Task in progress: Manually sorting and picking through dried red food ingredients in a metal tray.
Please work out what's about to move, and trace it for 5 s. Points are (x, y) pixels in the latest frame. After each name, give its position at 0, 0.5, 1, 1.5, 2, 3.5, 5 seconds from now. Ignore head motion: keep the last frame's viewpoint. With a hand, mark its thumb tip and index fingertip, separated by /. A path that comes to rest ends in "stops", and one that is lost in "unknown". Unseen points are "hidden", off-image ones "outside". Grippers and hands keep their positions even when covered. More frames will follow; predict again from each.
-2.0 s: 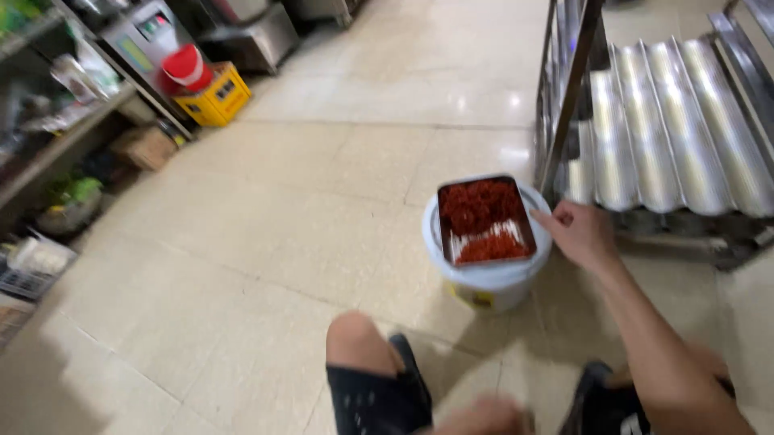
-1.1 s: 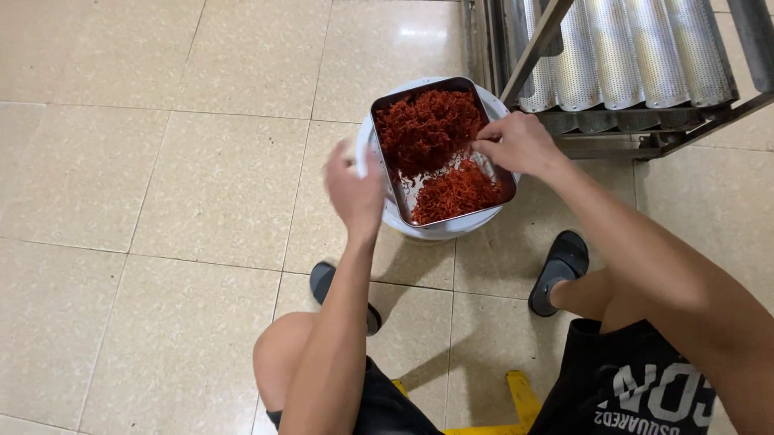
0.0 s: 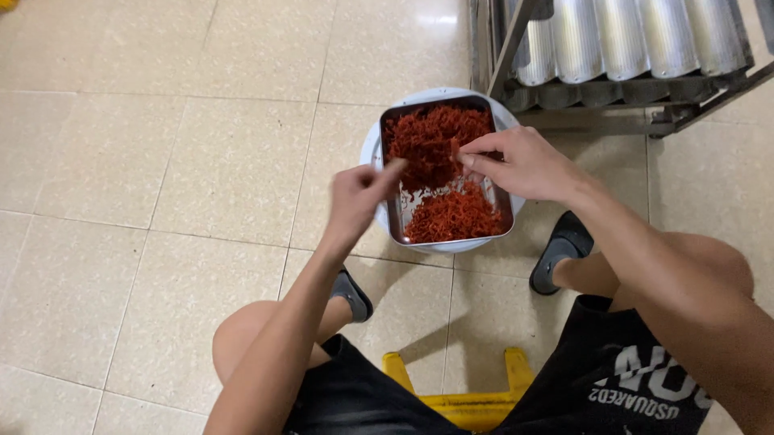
piece of dried red food: (456, 150) (442, 158) (436, 158) (430, 154) (406, 165) (431, 162) (424, 161)
left hand: (395, 166)/(393, 176) (436, 168)/(442, 161) (428, 166)/(435, 164) (412, 160)/(421, 156) (394, 150)/(398, 156) (429, 169)/(425, 161) (425, 167)/(416, 160)
right hand: (468, 161)/(459, 155) (453, 170)/(445, 165) (452, 163)/(445, 152) (458, 144)/(457, 145) (465, 138)/(461, 137) (448, 155)/(444, 150) (446, 166)/(441, 159)

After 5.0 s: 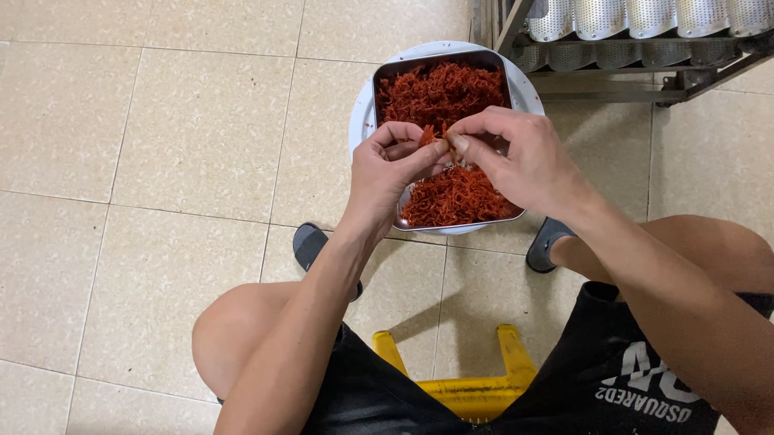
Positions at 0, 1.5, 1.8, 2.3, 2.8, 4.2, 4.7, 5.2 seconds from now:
piece of dried red food: (435, 138) (453, 136) (451, 140) (442, 138) (443, 140) (434, 146) (429, 137) (426, 138)
left hand: (437, 145)/(425, 136) (434, 141)/(420, 127) (435, 143)/(421, 132) (430, 140)/(419, 131) (427, 136)/(420, 131) (440, 149)/(430, 138) (422, 137)/(411, 132) (438, 149)/(436, 129)
right hand: (461, 144)/(454, 135) (479, 127)/(464, 122) (509, 96)/(488, 90) (480, 160)/(483, 128) (467, 153)/(460, 145) (462, 151)/(458, 143) (505, 102)/(491, 98) (471, 131)/(469, 127)

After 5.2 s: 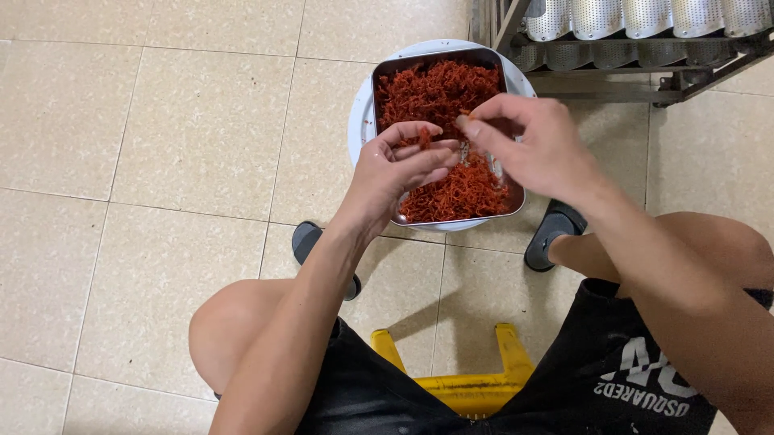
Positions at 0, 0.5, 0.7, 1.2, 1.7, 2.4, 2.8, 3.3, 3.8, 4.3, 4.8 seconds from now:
piece of dried red food: (426, 138) (433, 138) (437, 143) (444, 144) (454, 132) (449, 138) (449, 160) (446, 136) (449, 132) (444, 133) (428, 129)
left hand: (438, 149)/(436, 129) (425, 153)/(425, 108) (431, 155)/(432, 110) (432, 151)/(444, 126) (425, 144)/(441, 132) (435, 146)/(447, 147) (443, 166)/(438, 170) (437, 151)/(433, 97) (442, 150)/(448, 114) (440, 147)/(444, 144) (422, 133)/(434, 136)
right hand: (471, 131)/(469, 128) (459, 146)/(455, 134) (454, 151)/(450, 141) (461, 151)/(454, 142) (470, 143)/(460, 132) (468, 141)/(459, 134) (476, 154)/(476, 143) (464, 149)/(458, 141) (460, 145)/(456, 136) (459, 147)/(451, 134) (492, 109)/(480, 106)

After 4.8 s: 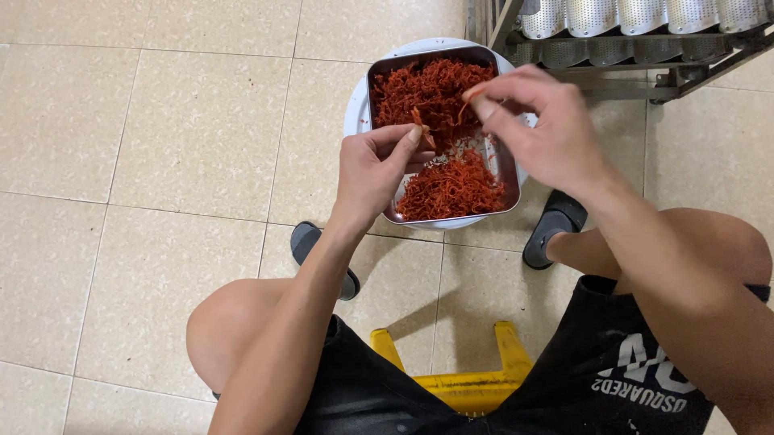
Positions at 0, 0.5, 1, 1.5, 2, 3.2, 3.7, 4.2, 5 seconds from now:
wheeled metal rack with baguette pans: (614, 33) (614, 33) (614, 33) (614, 33) (614, 33) outside outside outside outside
piece of dried red food: (422, 128) (436, 131) (416, 131) (431, 130) (430, 128) (406, 130) (404, 125) (430, 119) (453, 119)
left hand: (416, 132)/(428, 135) (434, 143)/(441, 138) (411, 136)/(416, 134) (423, 142)/(426, 133) (423, 138)/(426, 134) (399, 129)/(398, 127) (396, 116)/(400, 119) (421, 109)/(433, 112) (452, 130)/(450, 123)
right hand: (485, 107)/(473, 105) (451, 145)/(445, 131) (480, 115)/(474, 111) (452, 131)/(451, 130) (455, 135)/(455, 129) outside outside (473, 74)/(465, 45) (478, 132)/(464, 118)

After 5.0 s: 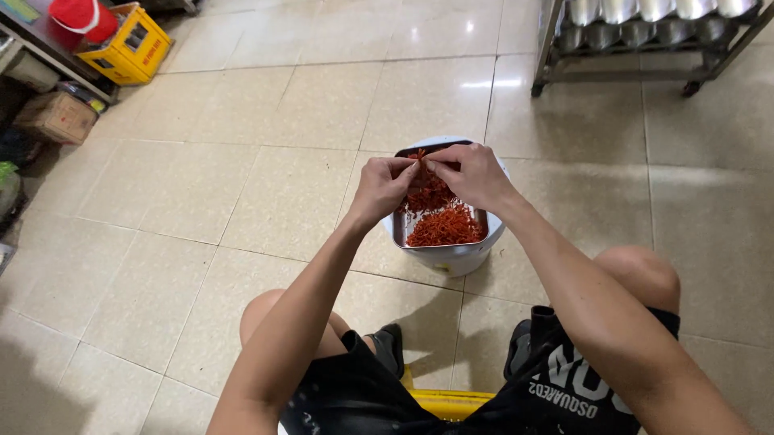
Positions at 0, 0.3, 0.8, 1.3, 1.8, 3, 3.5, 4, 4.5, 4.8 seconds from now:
piece of dried red food: (420, 158) (427, 174) (424, 174) (430, 165) (428, 173) stops
left hand: (418, 164)/(422, 163) (422, 177)/(429, 178) (412, 178)/(420, 176) (424, 171)/(429, 167) (418, 169)/(424, 166) (427, 175)/(435, 176) (425, 179)/(429, 174) (423, 172)/(430, 171) stops
right hand: (432, 165)/(427, 158) (437, 179)/(433, 170) (450, 170)/(446, 165) (440, 168)/(438, 163) (451, 178)/(450, 175) (439, 178)/(441, 175) (443, 181)/(440, 175) (440, 173)/(439, 171) (438, 177)/(438, 173) (444, 178)/(443, 175)

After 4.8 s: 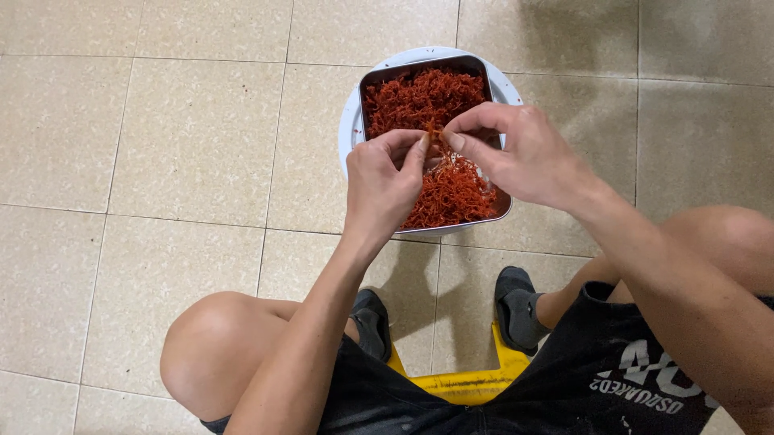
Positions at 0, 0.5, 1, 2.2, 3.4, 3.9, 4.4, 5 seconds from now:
piece of dried red food: (434, 134) (433, 128) (436, 133) (432, 139) (449, 145) (445, 147) (429, 132) (439, 139)
left hand: (425, 140)/(432, 135) (423, 136)/(433, 133) (434, 141)/(439, 140) (428, 141)/(428, 136) (441, 147)/(447, 139) (438, 150)/(447, 140) (421, 137)/(426, 133) (437, 146)/(445, 138)
right hand: (458, 144)/(451, 135) (459, 134)/(454, 123) (454, 143)/(447, 130) (462, 161)/(458, 153) (449, 128)/(445, 136) (447, 135)/(440, 146) (479, 106)/(473, 110) (449, 132)/(442, 138)

